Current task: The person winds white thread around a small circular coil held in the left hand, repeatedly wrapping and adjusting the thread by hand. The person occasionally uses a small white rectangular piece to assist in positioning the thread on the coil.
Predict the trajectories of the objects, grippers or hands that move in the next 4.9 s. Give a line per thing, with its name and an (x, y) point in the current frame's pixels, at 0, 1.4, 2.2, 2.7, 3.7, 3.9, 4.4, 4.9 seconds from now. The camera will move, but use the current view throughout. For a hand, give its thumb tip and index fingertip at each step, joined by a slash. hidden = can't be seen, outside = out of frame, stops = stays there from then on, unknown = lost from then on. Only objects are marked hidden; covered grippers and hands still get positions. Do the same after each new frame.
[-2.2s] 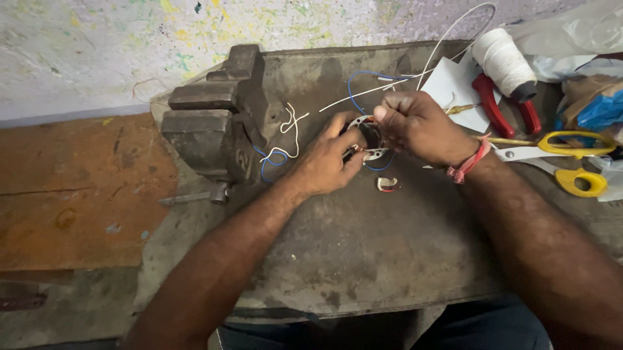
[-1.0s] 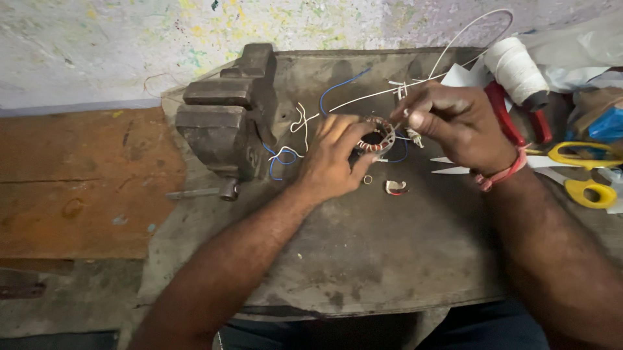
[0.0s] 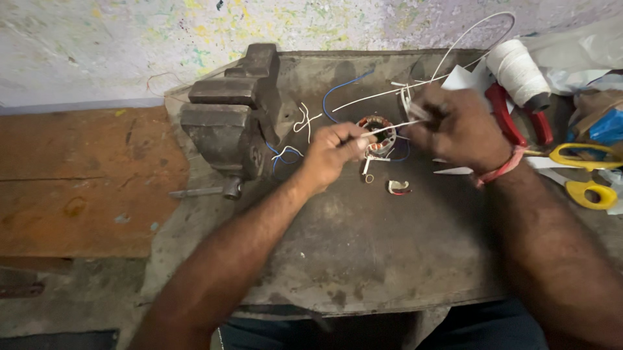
length of white thread: (389, 128) (388, 203) (379, 197) (391, 180) (420, 215) (419, 216) (417, 218) (376, 202)
small curved white and red scrap: (398, 188) (398, 188) (400, 205) hidden hidden hidden (437, 140) (437, 140)
left hand: (365, 140)/(372, 138) (360, 172)/(369, 174) (358, 176)/(363, 184) (369, 188)/(363, 194) (372, 205)/(367, 206) (372, 207)/(367, 207) (372, 209)/(370, 208) (335, 157)/(335, 131)
right hand: (410, 131)/(422, 122) (377, 199)/(362, 187) (402, 213)/(380, 196) (421, 172)/(417, 167) (424, 154)/(406, 134) (389, 184)/(372, 164) (379, 180)/(368, 176) (385, 187)/(377, 184)

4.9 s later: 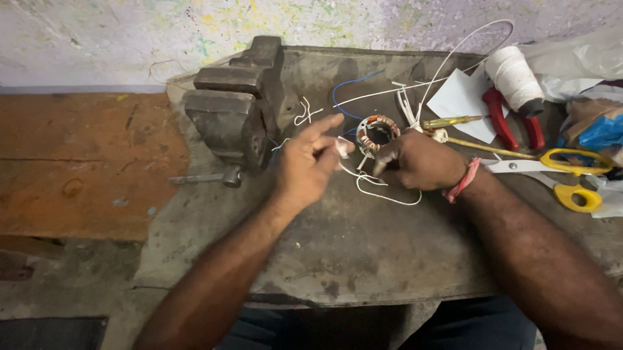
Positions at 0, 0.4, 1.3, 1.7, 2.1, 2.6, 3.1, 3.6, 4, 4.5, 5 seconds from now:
length of white thread: (377, 192) (380, 196) (379, 197) (379, 197) (363, 188) (388, 190) (388, 187) (388, 162) (388, 140) (373, 165) (374, 168)
left hand: (339, 146)/(340, 121) (354, 163)/(351, 159) (354, 160)/(353, 156) (361, 157)/(356, 153) (360, 172)/(371, 148) (366, 162)/(376, 148) (367, 157)/(366, 152) (368, 154)/(371, 149) (368, 148)/(369, 144) (364, 155)/(366, 149) (363, 168)/(373, 157)
right hand: (386, 178)/(378, 175) (388, 188)/(378, 188) (388, 190)/(378, 189) (389, 190)/(377, 189) (376, 205)/(366, 198) (402, 139)/(396, 134) (374, 136)/(369, 138) (437, 67)/(438, 69) (441, 91)/(438, 75) (395, 137)/(381, 128) (389, 142)/(382, 137)

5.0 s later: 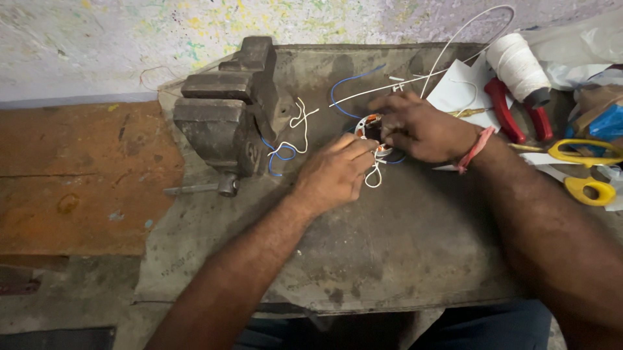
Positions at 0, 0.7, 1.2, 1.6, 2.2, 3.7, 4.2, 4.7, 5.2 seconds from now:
length of white thread: (375, 171) (382, 142) (390, 123) (390, 113) (384, 122) (366, 131) (385, 119) (431, 121) (386, 184)
left hand: (363, 172)/(373, 160) (364, 175)/(370, 163) (368, 167)/(377, 152) (376, 170)/(379, 142) (380, 164)/(381, 150) (361, 137)/(362, 124) (362, 143)/(364, 138) (357, 187)/(361, 181) (342, 158)/(355, 165)
right hand: (390, 143)/(382, 138) (391, 139)/(381, 133) (394, 101)/(405, 106) (394, 78)/(391, 99) (370, 91)/(384, 115) (361, 101)/(371, 114) (409, 102)/(413, 94) (489, 35)/(480, 58) (369, 126)/(364, 120)

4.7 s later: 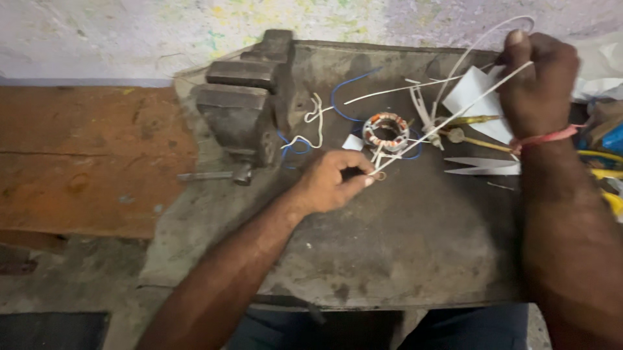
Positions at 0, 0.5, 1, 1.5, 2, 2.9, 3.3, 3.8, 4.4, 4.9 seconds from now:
length of white thread: (448, 122) (401, 180) (372, 207) (351, 182) (367, 209) (368, 209) (349, 215) (350, 217) stops
left hand: (369, 182)/(373, 177) (358, 151)/(369, 160) (350, 147)/(361, 153) (352, 151)/(360, 158) (361, 165)/(362, 170) (353, 160)/(362, 164) (349, 150)/(349, 134) (357, 160)/(354, 155) (360, 158)/(358, 154) (370, 154)/(365, 145)
right hand: (511, 41)/(499, 64) (390, 121)/(386, 114) (366, 191)/(354, 179) (375, 218)/(363, 210) (363, 164)/(370, 147) (377, 172)/(377, 166) (377, 199)/(378, 193) (373, 198)/(381, 194) (371, 199)/(375, 193) (376, 203)/(378, 197)

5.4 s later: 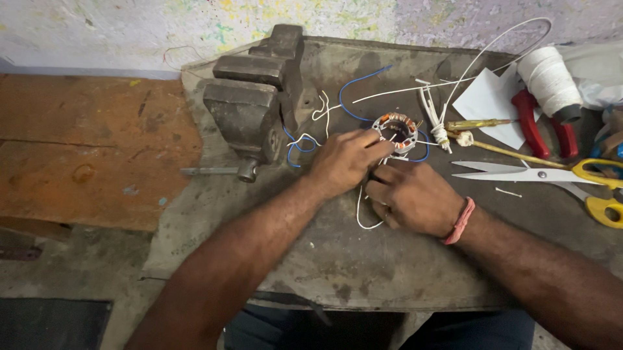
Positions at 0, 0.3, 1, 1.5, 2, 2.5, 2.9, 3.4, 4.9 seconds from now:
length of white thread: (363, 216) (376, 205) (379, 201) (426, 136) (398, 134) (438, 103) (433, 119) (424, 128) (377, 182)
left hand: (374, 157)/(391, 148) (382, 162)/(389, 145) (375, 151)/(386, 145) (378, 150)/(382, 145) (379, 151)/(383, 148) (378, 153)/(386, 148) (390, 149)/(395, 142) (397, 171)/(397, 148) (386, 142)/(388, 141)
right hand: (378, 203)/(383, 196) (404, 181)/(387, 170) (403, 129)/(396, 129) (510, 67)/(508, 54) (416, 124)/(414, 124) (500, 55)/(484, 61) (487, 52)/(474, 64) (447, 63)/(447, 82) (392, 258)/(373, 248)

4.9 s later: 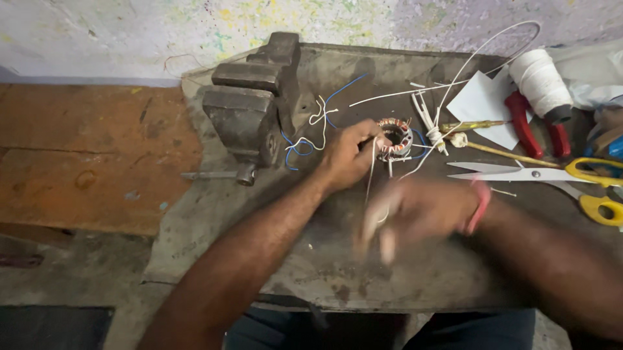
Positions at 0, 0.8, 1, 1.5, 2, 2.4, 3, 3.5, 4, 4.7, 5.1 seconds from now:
length of white thread: (372, 180) (380, 200) (377, 201) (321, 185) (257, 145) (368, 182) (366, 180) (368, 182) (370, 184) stops
left hand: (381, 142)/(383, 141) (376, 177)/(381, 171) (374, 182)/(380, 174) (294, 192)/(303, 184) (120, 93)/(112, 78) (366, 148)/(365, 144) (360, 147)/(360, 140) (362, 156)/(361, 154) (363, 150)/(358, 152) (376, 155)/(369, 142) (372, 157)/(363, 152)
right hand: (387, 253)/(369, 244) (391, 152)/(386, 135) (391, 157)/(382, 143) (389, 161)/(380, 153) (400, 173)/(382, 165) (404, 192)/(388, 189) stops

